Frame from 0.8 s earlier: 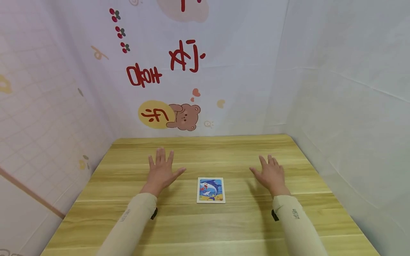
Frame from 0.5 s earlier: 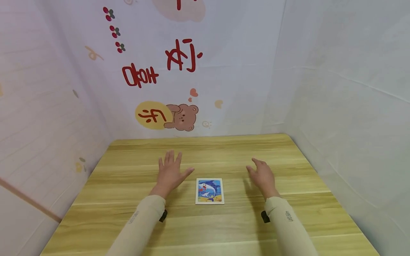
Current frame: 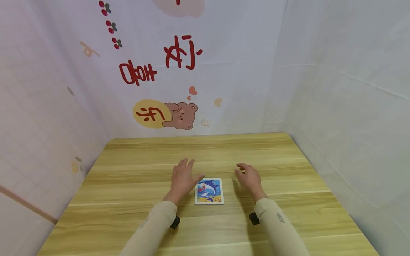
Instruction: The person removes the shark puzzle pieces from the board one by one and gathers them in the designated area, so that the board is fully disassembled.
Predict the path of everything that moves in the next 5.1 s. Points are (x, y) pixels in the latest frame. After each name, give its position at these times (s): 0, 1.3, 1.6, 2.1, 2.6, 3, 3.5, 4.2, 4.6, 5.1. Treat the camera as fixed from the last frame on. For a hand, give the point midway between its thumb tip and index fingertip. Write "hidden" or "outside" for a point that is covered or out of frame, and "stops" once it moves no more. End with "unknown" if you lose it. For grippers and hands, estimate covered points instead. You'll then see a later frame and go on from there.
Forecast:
light blue corner puzzle piece: (216, 184) (216, 184) (216, 183) (216, 183) (216, 182) (216, 182) (221, 180) (256, 181) stops
left hand: (199, 168) (211, 186) stops
right hand: (237, 169) (219, 184) (218, 185) (218, 185) (218, 184) (218, 184) (224, 181) (259, 182) stops

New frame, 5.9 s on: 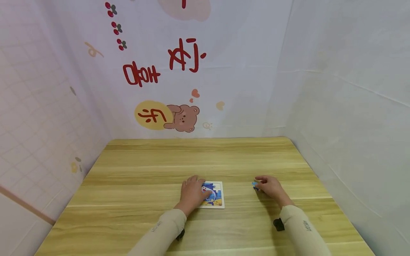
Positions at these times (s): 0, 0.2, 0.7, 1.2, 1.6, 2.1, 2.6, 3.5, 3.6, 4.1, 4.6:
dark blue shark fin puzzle piece: (209, 186) (209, 186) (209, 186) (209, 186) (210, 186) (211, 185) (220, 184) (244, 186) stops
right hand: (257, 184) (244, 183) (217, 186) (215, 189) (213, 187) (214, 187) (224, 186) (248, 187) (249, 187) (249, 186) (236, 184)

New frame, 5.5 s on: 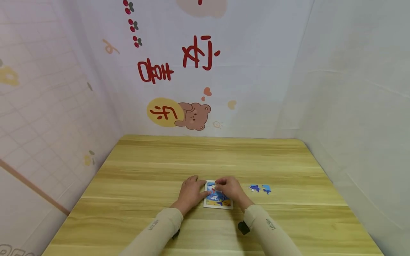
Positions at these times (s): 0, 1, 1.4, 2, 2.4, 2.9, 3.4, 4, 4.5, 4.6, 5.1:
blue and white shark nose puzzle piece: (211, 186) (212, 184) (212, 184) (212, 184) (212, 183) (225, 182) (242, 183) (241, 187) stops
left hand: (207, 189) (209, 188) (209, 188) (209, 189) (209, 189) (209, 189) (209, 189) (209, 189) (211, 190) (214, 192) (222, 198)
right hand: (215, 187) (214, 186) (214, 187) (213, 184) (213, 183) (227, 182) (244, 183) (243, 187) (234, 190) (232, 191) (229, 196)

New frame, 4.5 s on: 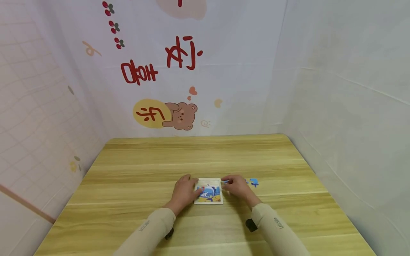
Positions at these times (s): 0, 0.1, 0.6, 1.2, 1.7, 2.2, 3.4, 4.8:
blue shark back puzzle piece: (217, 191) (217, 191) (217, 191) (218, 189) (219, 188) (240, 190) hidden (260, 197)
left hand: (200, 187) (203, 189) (211, 195) (211, 195) (211, 195) (212, 195) (205, 193) (204, 196)
right hand: (222, 186) (220, 187) (217, 192) (218, 191) (222, 188) (244, 190) (237, 187) (211, 188)

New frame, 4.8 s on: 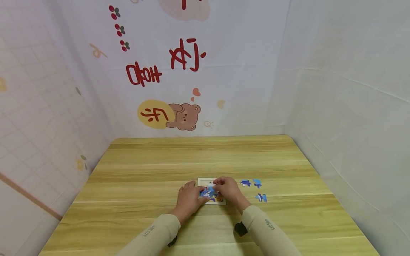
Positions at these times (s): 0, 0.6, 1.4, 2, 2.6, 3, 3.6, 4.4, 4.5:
blue and white shark belly puzzle piece: (211, 190) (225, 187) (246, 195) stops
red and blue shark mouth puzzle piece: (204, 192) (204, 192) (204, 192) (204, 192) (204, 192) (203, 192) (203, 189) (232, 191) (232, 194)
right hand: (213, 188) (227, 187) (250, 194) (234, 190) (208, 190) (205, 193) (205, 189) (235, 193) (236, 195)

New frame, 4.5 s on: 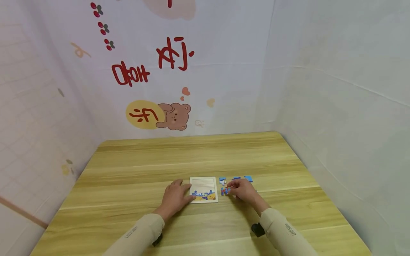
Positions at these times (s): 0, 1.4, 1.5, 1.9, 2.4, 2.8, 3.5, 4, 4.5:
yellow corner puzzle piece: (211, 196) (210, 197) (210, 197) (215, 196) (247, 202) (258, 206) stops
right hand: (229, 193) (210, 196) (211, 196) (217, 193) (247, 199) (259, 205) (226, 199) (207, 198) (205, 199)

